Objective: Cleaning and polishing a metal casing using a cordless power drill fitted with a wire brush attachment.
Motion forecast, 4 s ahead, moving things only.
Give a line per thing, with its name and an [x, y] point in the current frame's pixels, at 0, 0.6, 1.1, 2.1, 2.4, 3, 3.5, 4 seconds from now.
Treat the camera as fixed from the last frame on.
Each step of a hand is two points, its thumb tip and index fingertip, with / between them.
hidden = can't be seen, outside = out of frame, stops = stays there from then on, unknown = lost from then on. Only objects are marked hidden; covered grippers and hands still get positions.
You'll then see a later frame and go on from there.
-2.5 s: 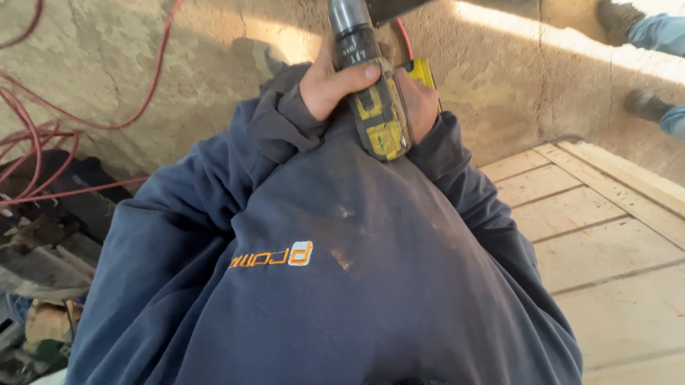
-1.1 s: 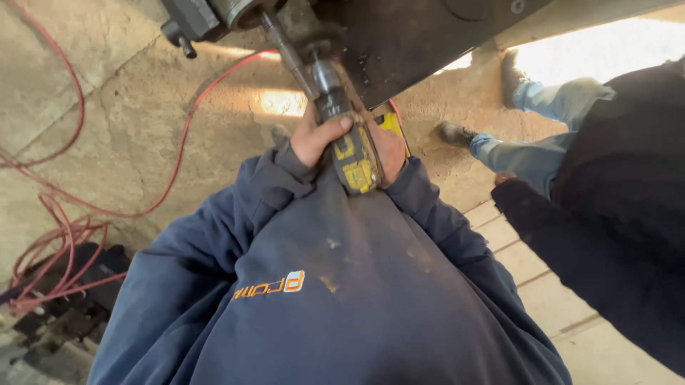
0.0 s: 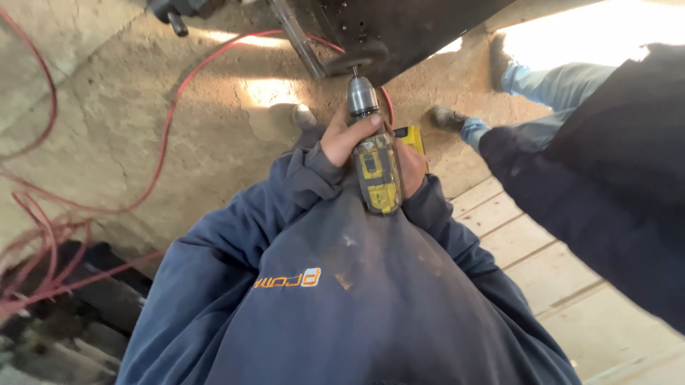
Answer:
yellow cordless drill with wire brush: [372, 150] [380, 154] [379, 150] [358, 124] [352, 117] [353, 119] [229, 225] [226, 236]
left hand: [376, 122]/[380, 114] [387, 129]/[386, 110] [384, 125]/[384, 107] [361, 94]/[371, 95] [354, 86]/[365, 87] [346, 88]/[363, 92] [199, 211]/[206, 196] [196, 222]/[210, 211]
right hand: [372, 164]/[378, 142] [384, 155]/[395, 147] [383, 153]/[397, 148] [363, 131]/[374, 118] [356, 127]/[368, 112] [356, 127]/[364, 116] [258, 225]/[240, 208] [259, 243]/[236, 220]

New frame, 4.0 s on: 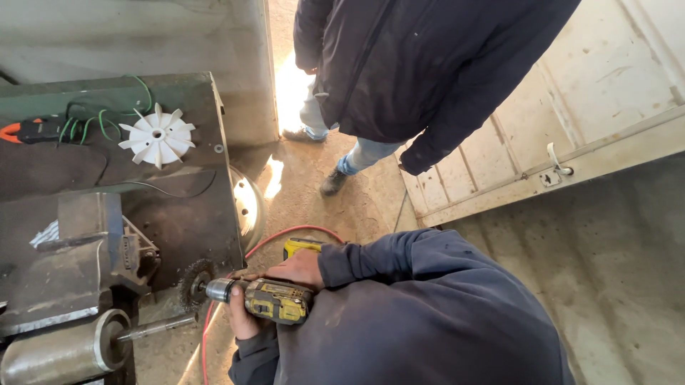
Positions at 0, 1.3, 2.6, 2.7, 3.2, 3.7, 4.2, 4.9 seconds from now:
yellow cordless drill with wire brush: [262, 296] [265, 293] [366, 150] [361, 143] [356, 143] [362, 147] [372, 158] [380, 172]
left hand: [235, 289]/[244, 276] [237, 286]/[252, 273] [365, 150]/[370, 131] [364, 151]/[366, 133] [365, 150]/[359, 131] [373, 156]/[361, 136] [384, 170]/[366, 145] [392, 182]/[369, 155]
right hand: [292, 296]/[268, 279] [294, 294]/[265, 275] [385, 157]/[380, 130] [386, 153]/[378, 125] [379, 149]/[372, 127] [385, 150]/[376, 129] [393, 156]/[389, 137] [403, 162]/[398, 147]

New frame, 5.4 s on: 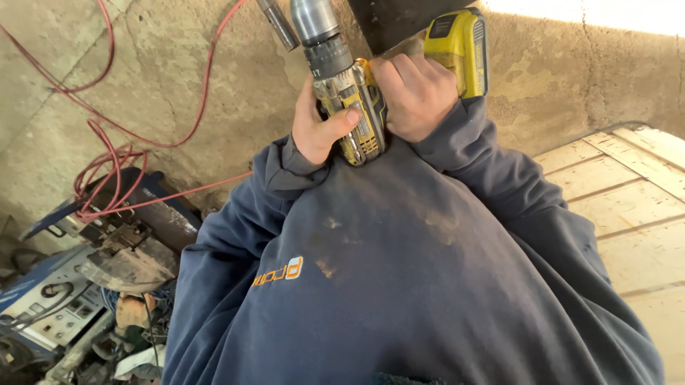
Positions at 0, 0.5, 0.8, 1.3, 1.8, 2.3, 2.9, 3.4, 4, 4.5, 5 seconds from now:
yellow cordless drill with wire brush: [344, 92] [353, 107] [355, 112] [350, 114] [350, 105] [358, 115] [362, 128] [359, 129] [345, 140] [332, 148] [326, 152]
left hand: [353, 112]/[344, 65] [362, 128]/[355, 78] [363, 134]/[356, 87] [359, 137]/[353, 86] [360, 125]/[353, 84] [367, 137]/[361, 93] [371, 149]/[365, 102] [368, 153]/[361, 103] [356, 170]/[346, 106] [346, 180]/[333, 116] [339, 183]/[327, 120]
right hand: [382, 90]/[373, 63] [387, 105]/[383, 80] [388, 114]/[385, 91] [376, 113]/[378, 95] [378, 110]/[379, 89] [386, 116]/[387, 98] [387, 128]/[390, 108] [382, 127]/[387, 107] [367, 137]/[371, 113] [355, 140]/[357, 119] [350, 145]/[346, 123]

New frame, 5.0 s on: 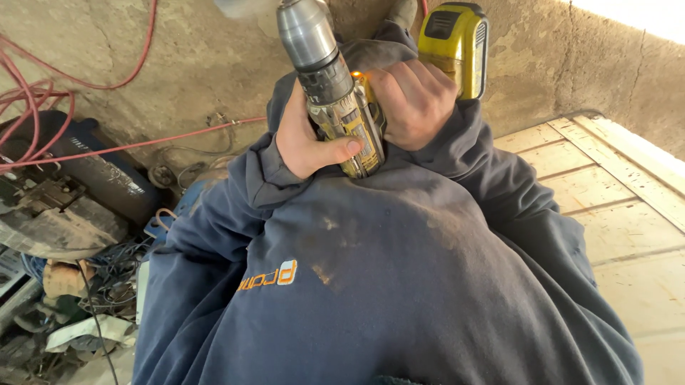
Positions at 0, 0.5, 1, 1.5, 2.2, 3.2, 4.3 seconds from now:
yellow cordless drill with wire brush: [338, 108] [334, 105] [330, 106] [326, 98] [338, 89] [372, 65] [358, 22]
left hand: [354, 148]/[341, 67] [353, 143]/[335, 72] [345, 137]/[326, 63] [343, 126]/[329, 63] [352, 113]/[343, 58] [383, 97]/[383, 37] [372, 54]/outside
right hand: [369, 102]/[370, 72] [366, 97]/[368, 72] [355, 100]/[357, 71] [344, 103]/[352, 68] [342, 102]/[360, 64] [381, 71]/[396, 39] [370, 33]/outside

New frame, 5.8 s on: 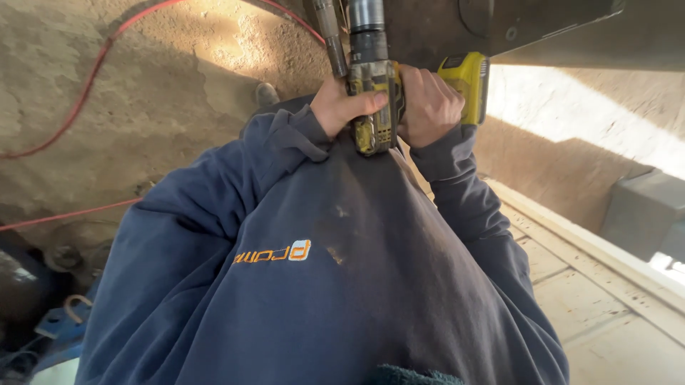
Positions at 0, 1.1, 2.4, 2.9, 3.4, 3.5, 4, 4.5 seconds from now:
yellow cordless drill with wire brush: [375, 81] [367, 82] [377, 79] [358, 114] [321, 110] [318, 107] [307, 85] [316, 84]
left hand: [382, 102]/[385, 79] [376, 96]/[380, 70] [384, 104]/[391, 71] [350, 104]/[362, 83] [314, 86]/[327, 73] [308, 86]/[320, 66] [318, 73]/[302, 38] [327, 77]/[324, 43]
right hand: [380, 95]/[397, 68] [377, 91]/[383, 66] [384, 87]/[402, 64] [344, 129]/[357, 105] [307, 130]/[317, 104] [307, 125]/[315, 96] [284, 75]/[284, 57] [316, 65]/[305, 63]

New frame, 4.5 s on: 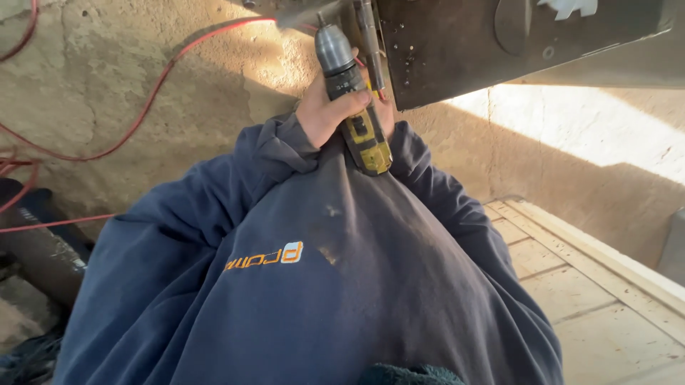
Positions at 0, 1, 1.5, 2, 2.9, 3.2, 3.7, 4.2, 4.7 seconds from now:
yellow cordless drill with wire brush: [355, 107] [355, 109] [357, 110] [362, 114] [358, 173] [391, 186] [404, 72] [340, 40] outside
left hand: [366, 101]/[365, 72] [358, 85]/[359, 70] [359, 87]/[365, 82] [362, 88]/[367, 79] [345, 154]/[368, 140] [381, 169]/[416, 145] [408, 60]/[422, 22] [339, 15]/[395, 20] outside
right hand: [355, 90]/[346, 88] [355, 107]/[351, 101] [362, 108]/[356, 100] [372, 105]/[362, 105] [367, 169]/[360, 149] [382, 191]/[394, 162] [409, 89]/[436, 46] [333, 56]/[361, 32] outside

